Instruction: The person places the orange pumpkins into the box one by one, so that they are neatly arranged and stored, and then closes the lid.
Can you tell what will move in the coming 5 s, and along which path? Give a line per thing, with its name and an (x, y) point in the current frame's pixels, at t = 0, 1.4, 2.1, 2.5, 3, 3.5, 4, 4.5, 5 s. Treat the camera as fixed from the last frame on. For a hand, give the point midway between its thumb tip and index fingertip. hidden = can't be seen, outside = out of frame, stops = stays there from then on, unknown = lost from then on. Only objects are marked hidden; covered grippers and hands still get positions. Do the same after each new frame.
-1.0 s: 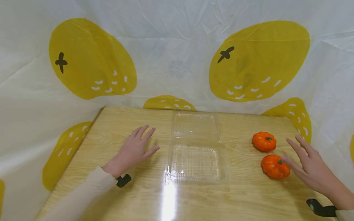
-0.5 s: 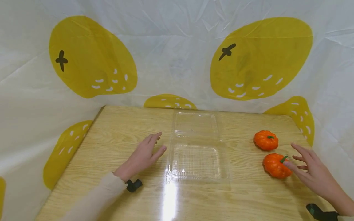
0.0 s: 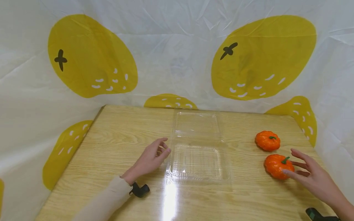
small orange pumpkin: (279, 167) (276, 166) (273, 161) (266, 154) (255, 148) (244, 143) (228, 140) (216, 141) (204, 147)
right hand: (292, 160) (286, 167) (283, 162) (277, 157) (265, 150) (253, 145) (237, 141) (224, 142) (212, 148)

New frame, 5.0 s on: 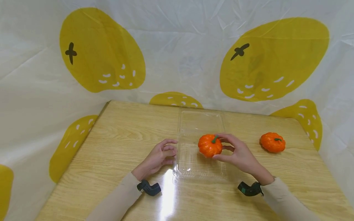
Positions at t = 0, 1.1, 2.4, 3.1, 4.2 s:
small orange pumpkin: (210, 146) (195, 153) (192, 158) stops
right hand: (218, 147) (202, 154) (199, 158) (210, 156) (249, 143)

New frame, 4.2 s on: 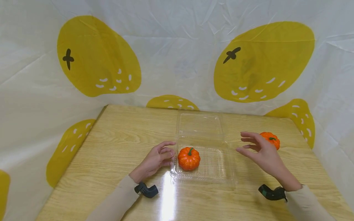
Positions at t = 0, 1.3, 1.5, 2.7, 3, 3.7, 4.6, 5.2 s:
right hand: (243, 142) (274, 137) (277, 137) (283, 140) (281, 141) (278, 143) stops

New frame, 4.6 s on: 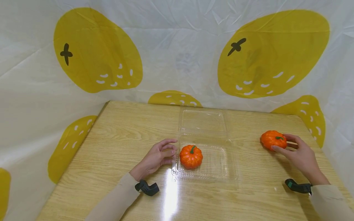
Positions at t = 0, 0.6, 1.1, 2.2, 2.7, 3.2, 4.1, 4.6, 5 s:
small orange pumpkin: (273, 141) (274, 141) (273, 139) (259, 136) (251, 135) (245, 136) (231, 141) (224, 146) (220, 148)
right hand: (284, 141) (285, 141) (282, 140) (270, 138) (262, 137) (254, 137) (239, 143) (231, 147) (227, 149)

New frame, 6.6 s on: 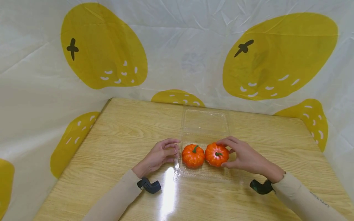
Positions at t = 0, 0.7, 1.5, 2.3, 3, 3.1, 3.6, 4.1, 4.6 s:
right hand: (223, 156) (222, 158) (225, 158) (232, 151) (243, 132) (243, 131) (244, 128) (243, 127) (240, 126)

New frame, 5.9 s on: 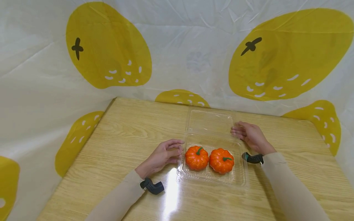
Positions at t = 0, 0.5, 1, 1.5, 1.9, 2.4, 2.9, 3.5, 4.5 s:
clear plastic hinged box lid: (211, 124) (211, 123) (211, 123) (212, 121) (213, 119) (214, 116) (215, 114) (214, 111) (214, 110)
right hand: (240, 123) (240, 123) (241, 121) (243, 119) (244, 118) (245, 117) (246, 115) (247, 113) (251, 112)

